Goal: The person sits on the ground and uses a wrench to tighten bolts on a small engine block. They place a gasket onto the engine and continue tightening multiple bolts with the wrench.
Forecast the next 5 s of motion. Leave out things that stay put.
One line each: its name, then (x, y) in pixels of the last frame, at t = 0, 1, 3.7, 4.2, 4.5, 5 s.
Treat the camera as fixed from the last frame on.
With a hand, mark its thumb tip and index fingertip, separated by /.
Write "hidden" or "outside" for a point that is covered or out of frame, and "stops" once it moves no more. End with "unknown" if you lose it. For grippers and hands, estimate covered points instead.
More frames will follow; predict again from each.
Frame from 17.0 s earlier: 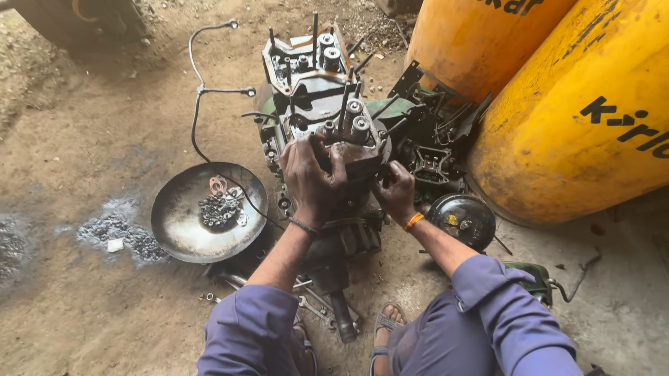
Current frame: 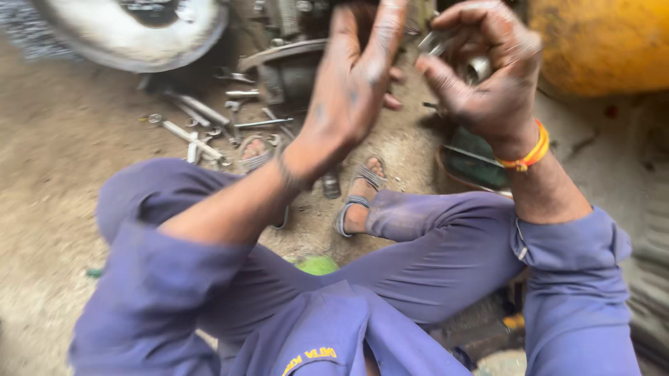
long double-ended ring wrench: (456, 52) hidden (517, 108) (506, 100) (491, 89) (468, 90)
left hand: (395, 26)/(385, 24) outside unknown
right hand: (425, 63)/(451, 22) (348, 180)/(343, 148) (505, 60)/(479, 88) (456, 101)/(478, 107) (481, 80)/(487, 104) (478, 90)/(479, 79)

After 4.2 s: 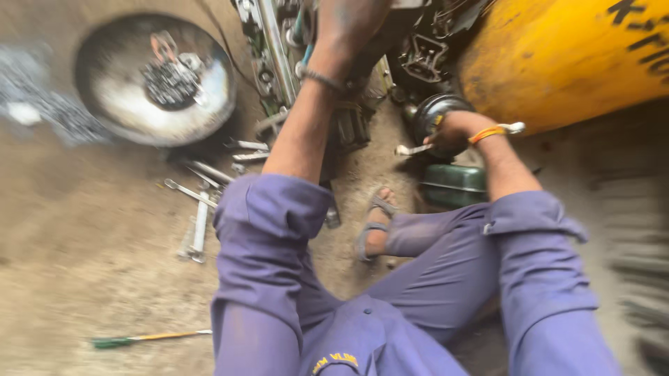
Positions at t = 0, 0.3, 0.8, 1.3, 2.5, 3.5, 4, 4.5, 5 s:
long double-ended ring wrench: (460, 139) (447, 132) (430, 137) hidden outside outside outside outside outside
right hand: (423, 144)/(441, 147) (438, 127)/(447, 143) (438, 136)/(437, 129) (372, 120)/(376, 119) outside outside outside outside outside

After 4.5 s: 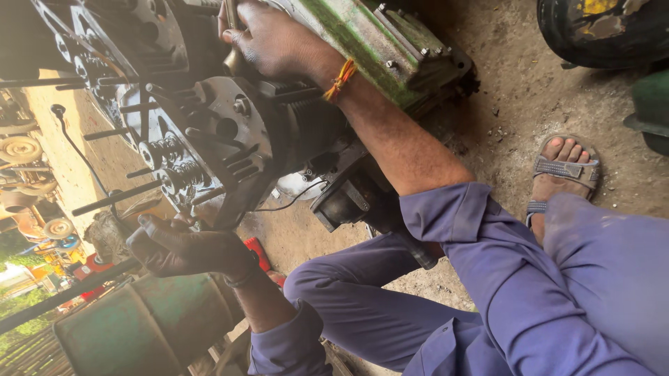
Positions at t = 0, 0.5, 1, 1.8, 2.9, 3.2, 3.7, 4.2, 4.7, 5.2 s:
long double-ended ring wrench: (231, 19) (241, 17) (241, 22) (237, 28) hidden hidden (274, 321) (475, 203) (439, 313) (464, 110)
left hand: (146, 218)/(163, 229) (143, 219)/(164, 232) (145, 220)/(168, 234) (139, 219)/(165, 234) (151, 203)/(179, 221) (167, 181)/(192, 195) unknown
right hand: (225, 32)/(230, 29) (235, 38)/(239, 38) (232, 35)/(228, 41) (227, 38)/(229, 45) unknown

